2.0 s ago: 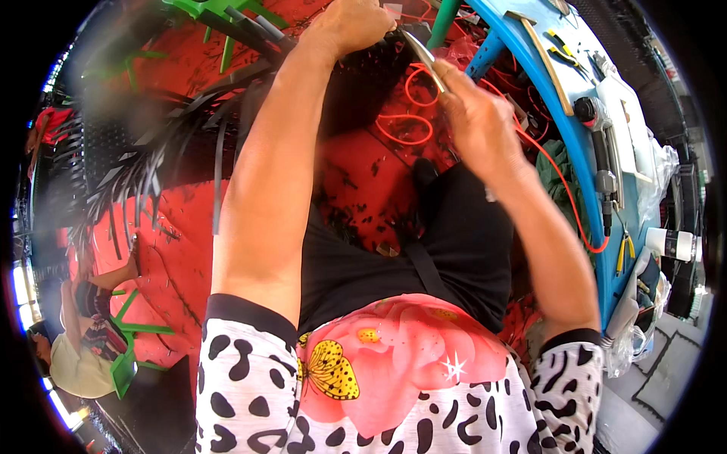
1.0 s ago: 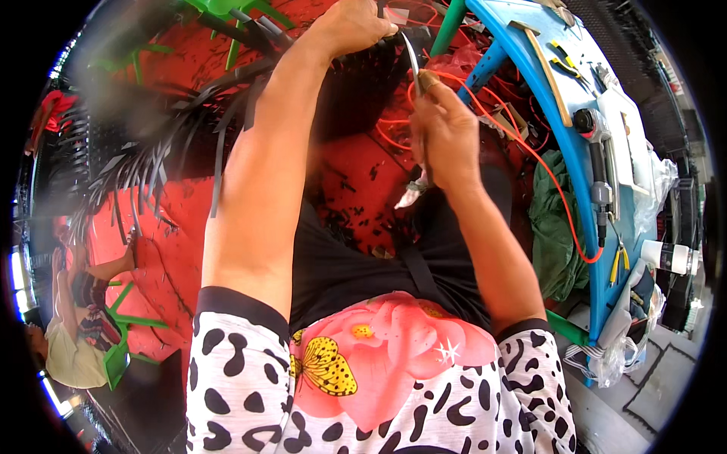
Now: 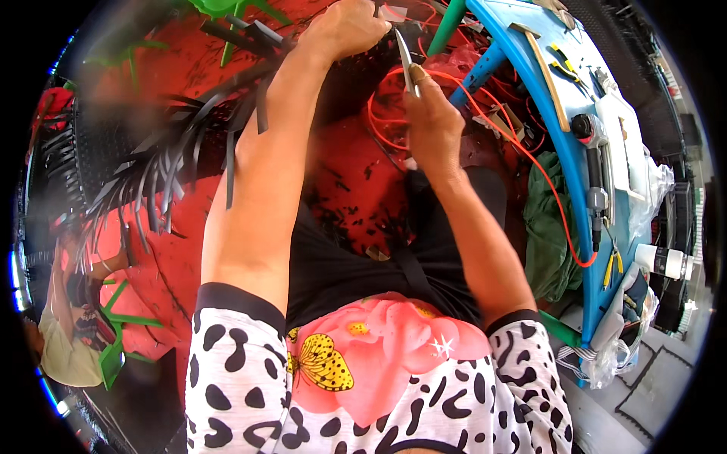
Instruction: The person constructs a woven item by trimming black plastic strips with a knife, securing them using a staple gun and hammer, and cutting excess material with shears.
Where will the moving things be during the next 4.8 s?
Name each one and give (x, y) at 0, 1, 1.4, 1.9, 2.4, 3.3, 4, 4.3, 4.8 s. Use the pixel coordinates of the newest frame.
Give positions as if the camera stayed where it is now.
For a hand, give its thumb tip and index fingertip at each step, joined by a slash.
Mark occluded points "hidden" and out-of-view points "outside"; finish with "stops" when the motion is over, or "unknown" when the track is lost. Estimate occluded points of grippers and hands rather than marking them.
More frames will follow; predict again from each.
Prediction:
curved metal knife with pink rag: (410, 77) (417, 123) (456, 125) (467, 162) (467, 141) (464, 118) (453, 109) (469, 120) (475, 117)
black woven plastic wicker frame: (343, 82) (330, 196) (353, 161) (357, 153) (352, 151) (368, 132) (362, 127) stops
left hand: (381, 26)/(368, 31) (389, 146)/(374, 156) (419, 102)/(406, 110) (431, 102)/(403, 103) (427, 98)/(412, 93) (422, 82)/(414, 79) (417, 69)/(410, 67) stops
right hand: (414, 92)/(416, 61) (395, 171)/(415, 111) (440, 145)/(454, 105) (483, 207)/(478, 161) (490, 183)/(470, 141) (465, 157)/(459, 120) (450, 129)/(455, 92) (472, 136)/(476, 99) (485, 139)/(474, 101)

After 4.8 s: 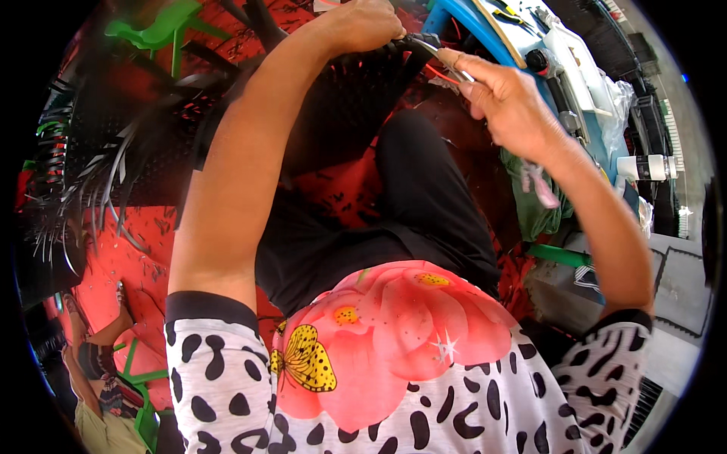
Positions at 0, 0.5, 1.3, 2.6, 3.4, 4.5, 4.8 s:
curved metal knife with pink rag: (452, 65) (439, 57) (444, 67) (437, 57) (420, 43) (506, 102) (595, 120)
black woven plastic wicker frame: (338, 104) (340, 99) (334, 100) (341, 99) (340, 85) (331, 88) (332, 87)
left hand: (382, 39)/(377, 39) (380, 32)/(368, 35) (382, 31)/(371, 33) (375, 28)/(365, 28) (373, 20)/(365, 21) (359, 24)/(349, 25) (356, 26)/(348, 31)
right hand: (465, 81)/(447, 51) (441, 85)/(436, 49) (452, 86)/(447, 53) (441, 72)/(424, 38) (410, 61)/(409, 27) (501, 107)/(499, 90) (588, 124)/(595, 110)

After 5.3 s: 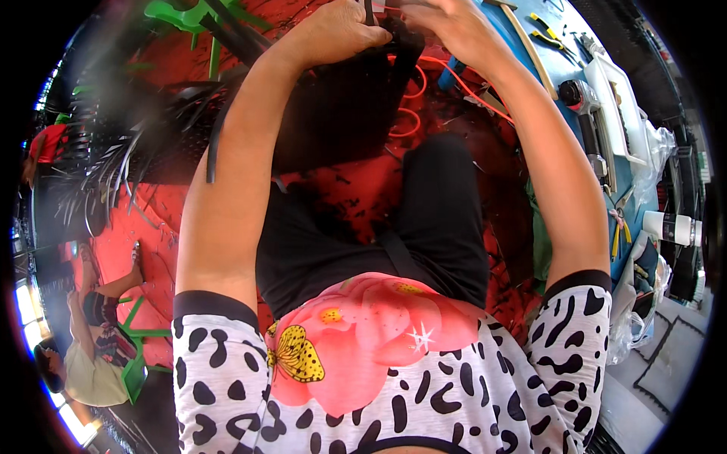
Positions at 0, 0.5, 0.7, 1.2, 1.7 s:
black woven plastic wicker frame: (338, 107) (332, 118) (340, 119) (343, 120) (334, 122)
right hand: (416, 19)/outside (423, 61)/(439, 1) (418, 63)/(417, 16) (412, 79)/(397, 53) (396, 86)/(380, 57)

